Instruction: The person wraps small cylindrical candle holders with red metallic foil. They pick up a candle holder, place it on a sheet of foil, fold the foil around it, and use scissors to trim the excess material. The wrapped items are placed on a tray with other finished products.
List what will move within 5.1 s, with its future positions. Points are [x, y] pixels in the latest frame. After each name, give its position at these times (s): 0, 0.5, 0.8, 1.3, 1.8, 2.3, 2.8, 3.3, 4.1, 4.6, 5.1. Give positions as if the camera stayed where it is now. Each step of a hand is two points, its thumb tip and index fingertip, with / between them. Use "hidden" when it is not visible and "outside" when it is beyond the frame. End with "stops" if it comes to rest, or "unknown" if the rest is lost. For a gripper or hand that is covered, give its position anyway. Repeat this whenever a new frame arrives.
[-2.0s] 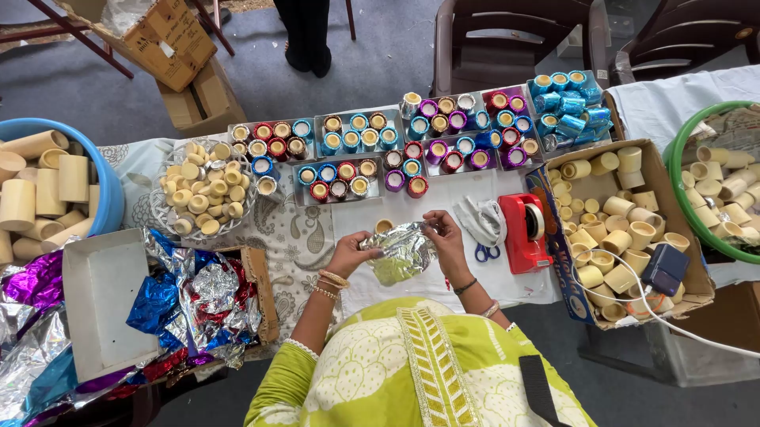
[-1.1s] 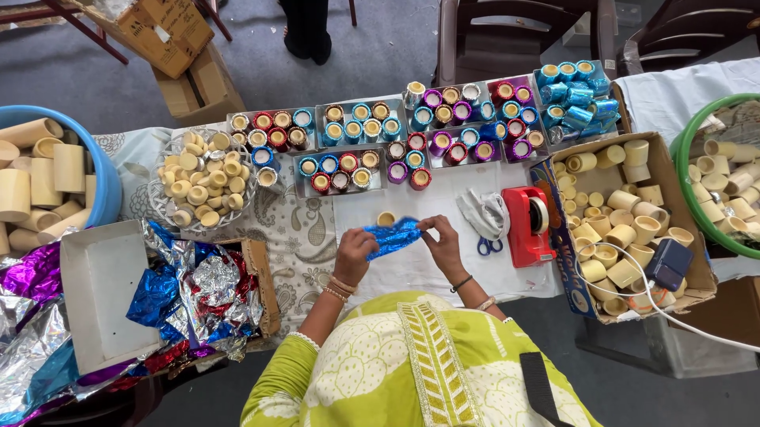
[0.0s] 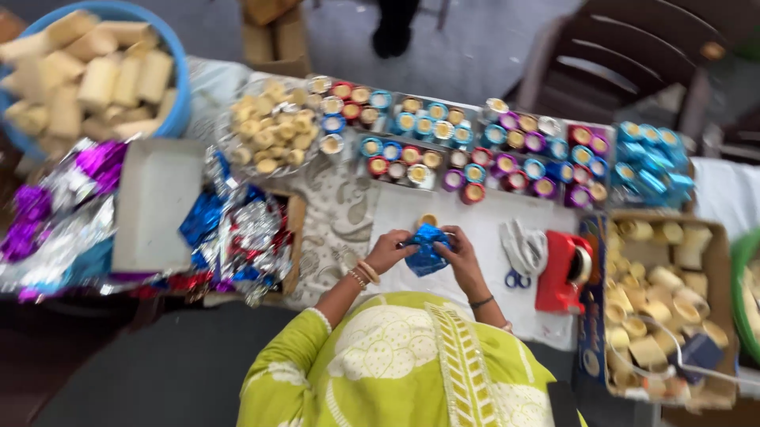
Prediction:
small blue foil piece: [426, 249] [404, 240] [393, 250] [402, 253] [350, 266] [222, 281] hidden hidden hidden hidden hidden
red foil sheet: [188, 282] [188, 282] [188, 282] [188, 282] [188, 282] [188, 282] [188, 282] [188, 282] [189, 288] [216, 282] [379, 215]
left hand: [417, 250]/[414, 243] [390, 236]/[386, 240] [390, 236]/[392, 232] [394, 244]/[387, 228] [342, 262]/[347, 254] [218, 287]/[213, 280] [248, 278]/[243, 289] [220, 278]/[225, 283] [174, 284]/[178, 291] [183, 294]/[174, 285] [367, 239]/[365, 239]
right hand: [435, 245]/[438, 231] [423, 238]/[426, 219] [410, 242]/[410, 227] [418, 252]/[413, 241] [421, 249]/[415, 248] [431, 265]/[429, 264] [432, 263]/[430, 260] [432, 261]/[430, 259] [428, 263]/[426, 261] [430, 263]/[427, 260] [397, 240]/[399, 214]

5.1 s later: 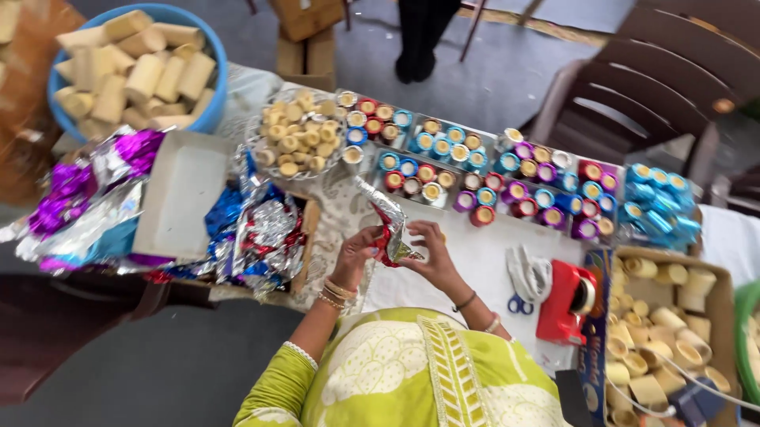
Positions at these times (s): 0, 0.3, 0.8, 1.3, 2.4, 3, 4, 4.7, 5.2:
red foil sheet: [387, 228] [406, 263] [419, 252] [425, 246] [431, 251] [447, 250] [467, 238] [465, 259] [464, 267]
left hand: [373, 250]/[371, 250] [378, 258]/[376, 259] [386, 255]/[385, 251] [357, 251]/[355, 250] [383, 282]/[377, 278] [405, 237]/[400, 228] [402, 227]/[410, 221] [415, 259]/[420, 224] [400, 245]/[401, 226]
right hand: [402, 254]/[406, 229] [433, 244]/[436, 234] [424, 247]/[431, 235] [460, 247]/[463, 239] [449, 267]/[461, 255] [468, 249]/[460, 247] [473, 253]/[467, 241] [459, 277]/[469, 257] [474, 247]/[465, 251]

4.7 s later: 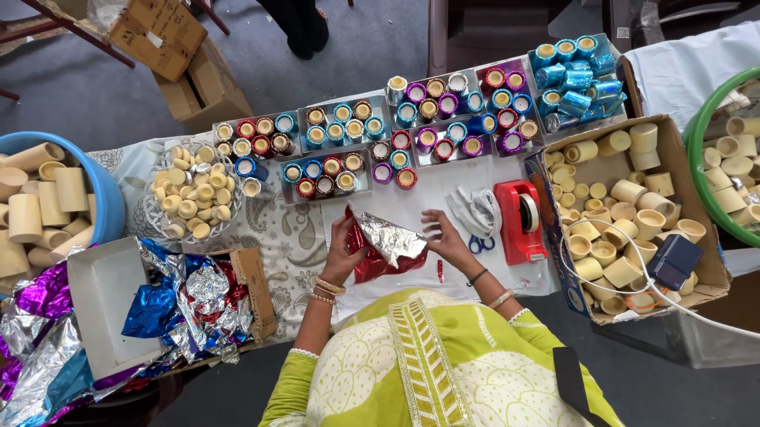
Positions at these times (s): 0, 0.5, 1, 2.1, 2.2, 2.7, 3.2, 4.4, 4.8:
red foil sheet: [387, 246] [390, 251] [379, 247] [376, 229] [377, 229] [381, 229] [379, 237] [385, 232] [388, 241]
left hand: [369, 249]/[357, 214] [351, 241]/[343, 223] [344, 243]/[338, 219] [345, 239]/[341, 221] [345, 239]/[341, 222] [347, 240]/[345, 224] [348, 241]/[348, 228] [338, 227]/[336, 228] [336, 217]/[336, 216]
right hand: [420, 244]/[421, 219] [421, 209]/[415, 216] [417, 220]/[419, 218] [420, 221]/[414, 209] [421, 221]/[414, 208] [420, 221]/[416, 208] [420, 222]/[417, 214] [417, 202]/[421, 207] [417, 189]/[417, 196]

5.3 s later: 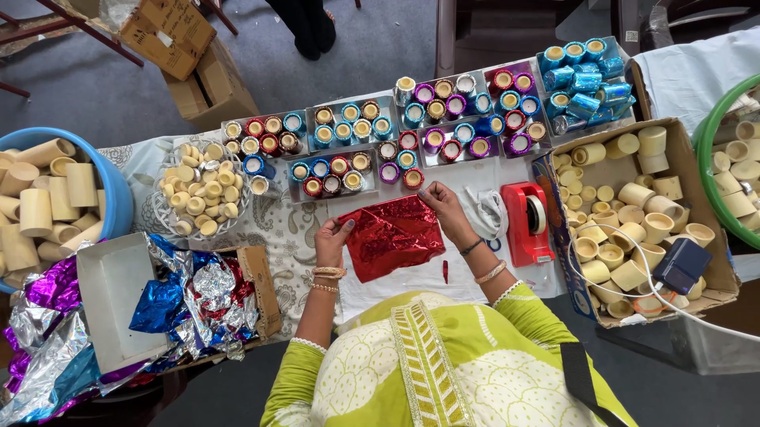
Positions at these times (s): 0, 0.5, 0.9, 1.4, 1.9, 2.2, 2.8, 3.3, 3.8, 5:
red foil sheet: [392, 236] [388, 245] [386, 242] [400, 264] [405, 258] [404, 259] [398, 262] [399, 261] [399, 262] [409, 252]
left hand: [351, 222]/[349, 219] [348, 222]/[349, 219] [348, 225]/[345, 224] [368, 246]/[365, 246] [382, 254]/[389, 242] [381, 255]/[391, 236] [381, 255]/[390, 239] [362, 262]/[367, 246] [368, 244]/[365, 235] [404, 231]/[402, 230]
right hand: [422, 191]/[425, 198] [426, 201]/[428, 207] [428, 208]/[427, 212] [425, 223]/[427, 223] [419, 220]/[424, 216] [419, 220]/[424, 216] [406, 252]/[393, 232] [418, 240]/[417, 219] [412, 230]/[409, 216] [430, 226]/[428, 225]

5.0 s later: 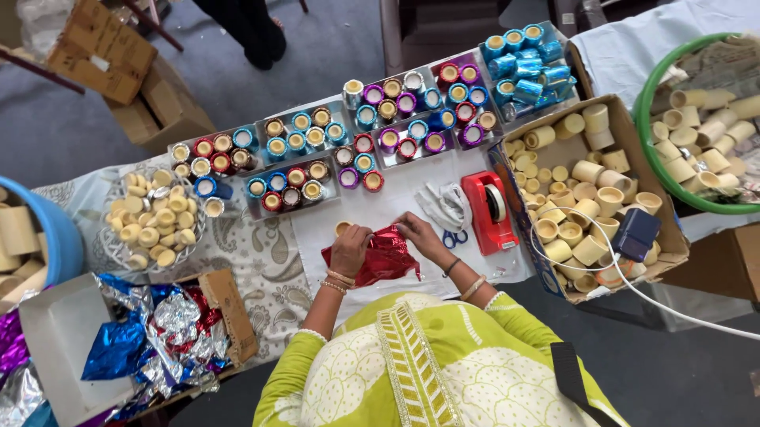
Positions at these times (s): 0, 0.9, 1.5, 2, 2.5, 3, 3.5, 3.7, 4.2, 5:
red foil sheet: [380, 256] [355, 244] [363, 239] [362, 242] [370, 245] [369, 252] [369, 264] [364, 272] [362, 262] [372, 251]
blue-handled scissors: [452, 235] [430, 252] [423, 245] [417, 261] [413, 262] [412, 261] [410, 261] [410, 261] [409, 259] [402, 259]
left hand: [372, 236]/[369, 235] [354, 238]/[354, 232] [348, 246]/[352, 236] [350, 253]/[352, 241] [359, 255]/[361, 246] [363, 258]/[364, 248] [367, 258]/[368, 251] [368, 258]/[367, 252] [366, 259]/[361, 242] [376, 258]/[373, 249]
right hand: [398, 227]/[396, 226] [438, 266]/[432, 241] [435, 264]/[413, 246] [434, 281]/[406, 269] [432, 284]/[402, 265] [431, 289]/[403, 269] [431, 289]/[402, 268] [428, 287]/[402, 267] [429, 285]/[406, 267] [420, 286]/[403, 271]

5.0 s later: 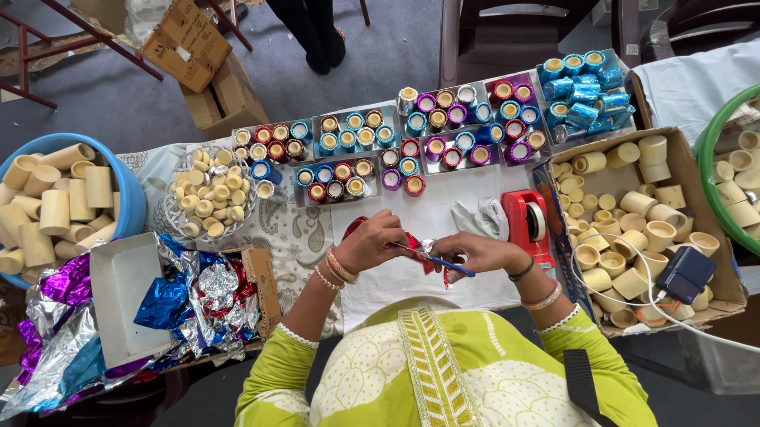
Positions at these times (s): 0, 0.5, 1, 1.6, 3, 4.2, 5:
red foil sheet: [404, 247] [394, 245] [401, 272] [397, 278] [383, 269] [412, 218] [411, 240]
left hand: [407, 255]/[405, 245] [392, 248]/[399, 224] [402, 250]/[414, 224] [402, 254]/[415, 226] [392, 245]/[390, 198] [402, 253]/[395, 189] [410, 259]/[411, 198]

